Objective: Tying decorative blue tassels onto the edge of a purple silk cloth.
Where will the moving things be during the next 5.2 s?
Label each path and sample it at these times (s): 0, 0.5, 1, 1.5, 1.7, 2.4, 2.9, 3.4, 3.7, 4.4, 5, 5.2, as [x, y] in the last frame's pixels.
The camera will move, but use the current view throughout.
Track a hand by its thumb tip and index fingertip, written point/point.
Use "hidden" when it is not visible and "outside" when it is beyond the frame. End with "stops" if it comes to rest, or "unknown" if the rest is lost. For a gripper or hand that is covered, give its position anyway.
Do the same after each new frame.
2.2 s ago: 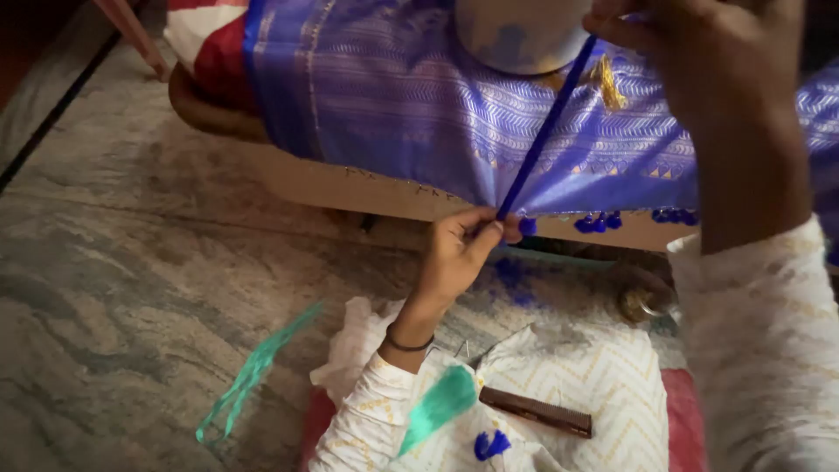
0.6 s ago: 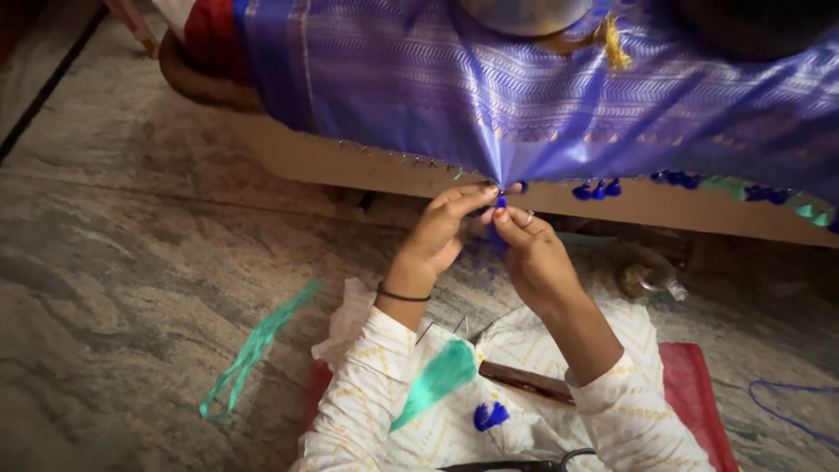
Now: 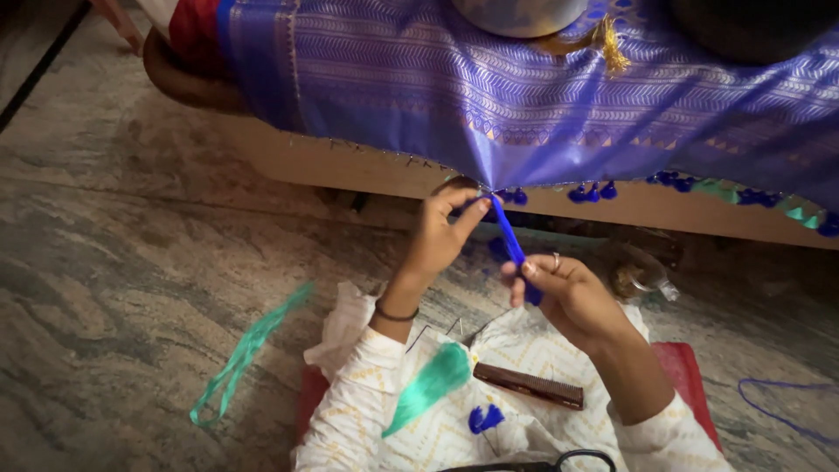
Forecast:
blue silk thread bundle: [513, 245] [481, 229] [487, 242] [466, 237] [481, 246] [479, 249] [474, 239] [481, 230] [473, 239] [467, 253] [463, 237] [466, 240]
brown comb: [528, 385] [528, 385] [528, 385] [528, 385] [528, 385] [563, 220] [561, 241] [539, 234] [540, 274] [538, 384] stops
left hand: [487, 204]/[494, 201] [475, 211]/[489, 211] [468, 201]/[482, 191] [482, 193]/[495, 197] [482, 192]/[496, 197] [480, 194]/[495, 197] [484, 200]/[494, 207] [495, 201]/[499, 198] [483, 195]/[494, 203] [474, 220]/[478, 223] [476, 203]/[486, 204] [470, 204]/[480, 204]
right hand: [526, 266]/[504, 271] [504, 237]/[495, 228] [483, 208]/[473, 209] [483, 225]/[479, 214] [497, 336]/[503, 319] [549, 231]/[529, 211] [539, 263]/[537, 229] [552, 231]/[531, 220] [534, 269]/[523, 260] [479, 199]/[467, 209] [471, 218]/[458, 217] [488, 223]/[481, 212]

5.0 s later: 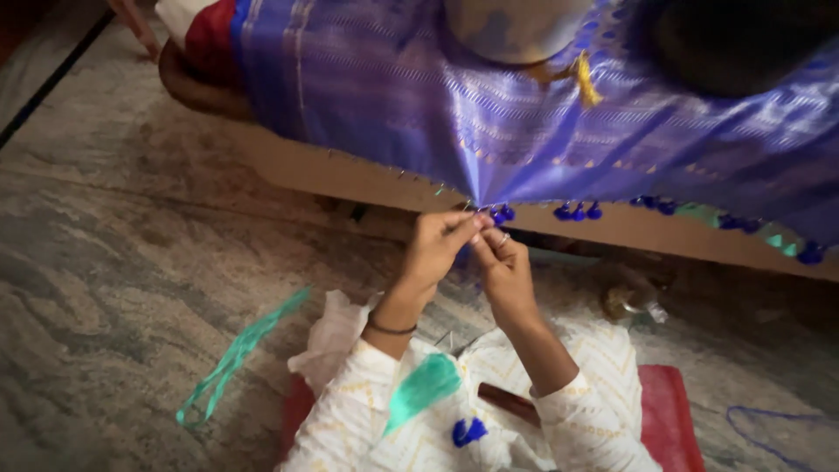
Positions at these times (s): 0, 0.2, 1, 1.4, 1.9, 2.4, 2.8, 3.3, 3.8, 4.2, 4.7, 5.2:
blue silk thread bundle: [464, 254] [468, 258] [461, 255] [463, 244] [467, 246] [472, 238] [465, 238] [474, 250] [472, 244] [474, 246] [473, 248] [469, 239]
thin gold thread strand: hidden hidden [587, 82] [570, 130] hidden hidden hidden hidden [492, 219] [500, 208] [481, 206] [494, 221]
purple silk cloth: [524, 114] [525, 111] [527, 108] [525, 109] [538, 111] [536, 103] [535, 108] [540, 117] [537, 118] [533, 115] [543, 120] [537, 116]
left hand: [479, 222]/[489, 224] [473, 223]/[482, 223] [472, 217]/[481, 221] [469, 215]/[477, 219] [475, 213]/[482, 215] [476, 206]/[486, 211] [476, 206]/[484, 211] [479, 209]/[481, 208] [481, 215]/[493, 219] [484, 216]/[484, 215] [486, 224]/[488, 221] [481, 223]/[486, 224]
right hand: [474, 237]/[461, 235] [489, 243]/[484, 231] [585, 101]/[586, 80] [580, 157]/[575, 155] unknown

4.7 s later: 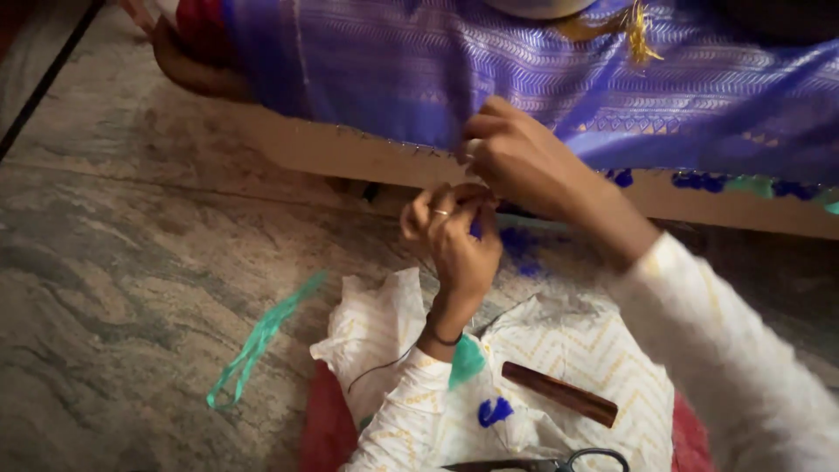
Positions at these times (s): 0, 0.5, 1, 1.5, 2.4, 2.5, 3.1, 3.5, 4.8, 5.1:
blue silk thread bundle: [476, 229] [471, 220] [468, 232] [468, 221] [468, 227] [468, 223] [483, 222] [487, 235] [485, 235] [507, 239]
thin gold thread strand: [482, 184] [497, 200] [482, 188] [500, 189] [499, 194] [501, 194] [483, 198] [490, 196] [507, 191] [501, 186]
right hand: [486, 186]/[486, 178] [518, 213]/[514, 200] [490, 196]/[476, 189] [526, 204]/[516, 194] [518, 201]/[517, 200] [526, 195]/[524, 190] [510, 217]/[494, 204] [504, 201]/[502, 199] [517, 194]/[520, 192] [509, 198]/[508, 183]

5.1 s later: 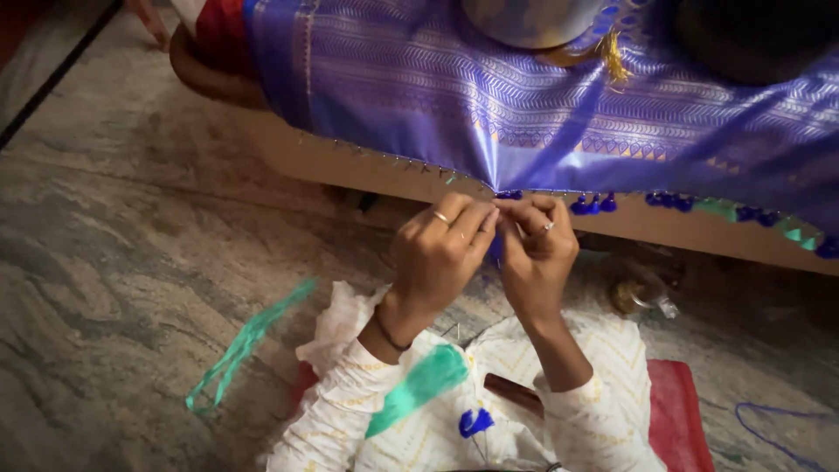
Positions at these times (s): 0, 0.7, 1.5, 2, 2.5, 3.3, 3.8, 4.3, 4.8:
blue silk thread bundle: [496, 246] [496, 246] [496, 246] [496, 246] [496, 246] [496, 246] [488, 240] [477, 257] [477, 257]
black-handled scissors: outside outside hidden hidden hidden hidden outside [560, 357] [538, 319]
thin gold thread strand: [496, 202] [490, 213] [489, 201] [494, 210] [498, 206] [503, 207] [484, 214] [467, 204] [468, 212]
left hand: [493, 215]/[487, 212] [484, 203]/[484, 209] [490, 212]/[482, 202] [483, 205]/[485, 205] [480, 197]/[479, 201] [476, 189]/[488, 203] [480, 214]/[475, 218] [449, 208]/[455, 208] [455, 218]/[458, 220]
right hand: [503, 213]/[502, 200] [509, 224]/[509, 224] [502, 206]/[497, 198] [501, 222]/[515, 201] [529, 211]/[532, 208] [532, 211]/[533, 208] outside [562, 420]/[580, 424] [576, 371]/[575, 389]

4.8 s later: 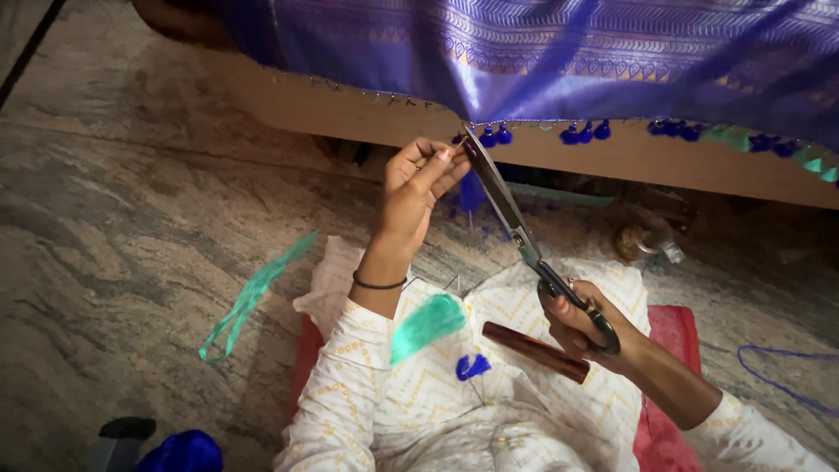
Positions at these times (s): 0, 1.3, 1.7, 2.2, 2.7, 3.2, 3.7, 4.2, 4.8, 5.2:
blue silk thread bundle: [471, 190] [455, 195] [458, 183] [449, 193] [448, 194] [450, 186] [468, 204] [475, 187] [498, 280] [462, 288]
black-handled scissors: [527, 246] [584, 201] [557, 186] [550, 185] [548, 182] [571, 338] [502, 393] stops
left hand: [444, 151]/[448, 153] [469, 156]/[479, 161] [469, 163]/[470, 173] [462, 157]/[472, 166] [463, 148]/[465, 159] [456, 156]/[466, 162] [464, 177]/[479, 181] [469, 163]/[481, 166] [466, 164]/[465, 169] [434, 122]/[444, 105]
right hand: [566, 299]/[567, 320] [589, 266]/[627, 258] [580, 251]/[624, 235] [575, 244]/[603, 222] [577, 238]/[590, 215] [569, 374]/[570, 352] [494, 282]/[501, 240] [489, 237]/[509, 208] [491, 310]/[484, 306] [460, 317]/[454, 301]

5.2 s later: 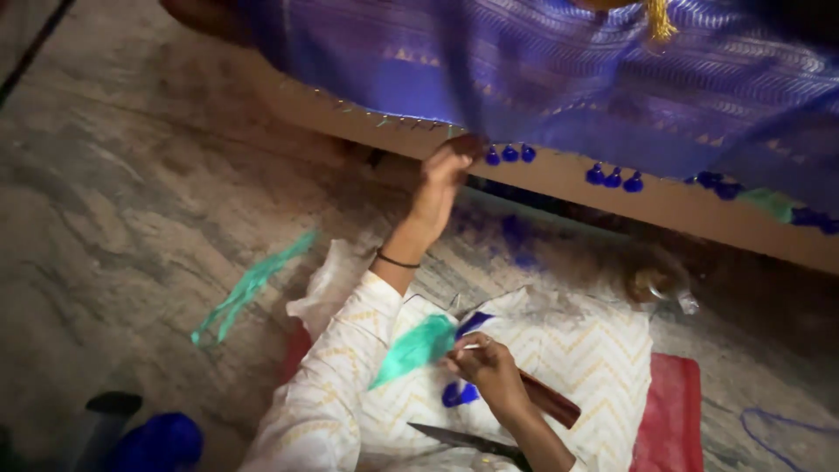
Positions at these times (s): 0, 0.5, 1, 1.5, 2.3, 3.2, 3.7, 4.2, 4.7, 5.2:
blue silk thread bundle: [469, 330] [406, 383] [410, 393] [410, 391] [413, 392] stops
purple silk cloth: [553, 72] [553, 72] [553, 72] [553, 72] [553, 72] [565, 65] [573, 69] [595, 69] [589, 70] [581, 73]
left hand: [463, 158]/[476, 140] [477, 159]/[482, 160] [479, 157]/[488, 149] [485, 154]/[490, 149] [469, 143]/[484, 140] [495, 149]/[496, 154] [523, 162]/[522, 152] [550, 179]/[550, 165] [460, 164]/[537, 152] [547, 162]/[553, 165]
right hand: [462, 356]/[458, 338] [384, 451]/[371, 416] [426, 410]/[419, 388] [427, 411]/[420, 390] [427, 410]/[422, 390] [685, 232]/[674, 253] outside outside outside outside

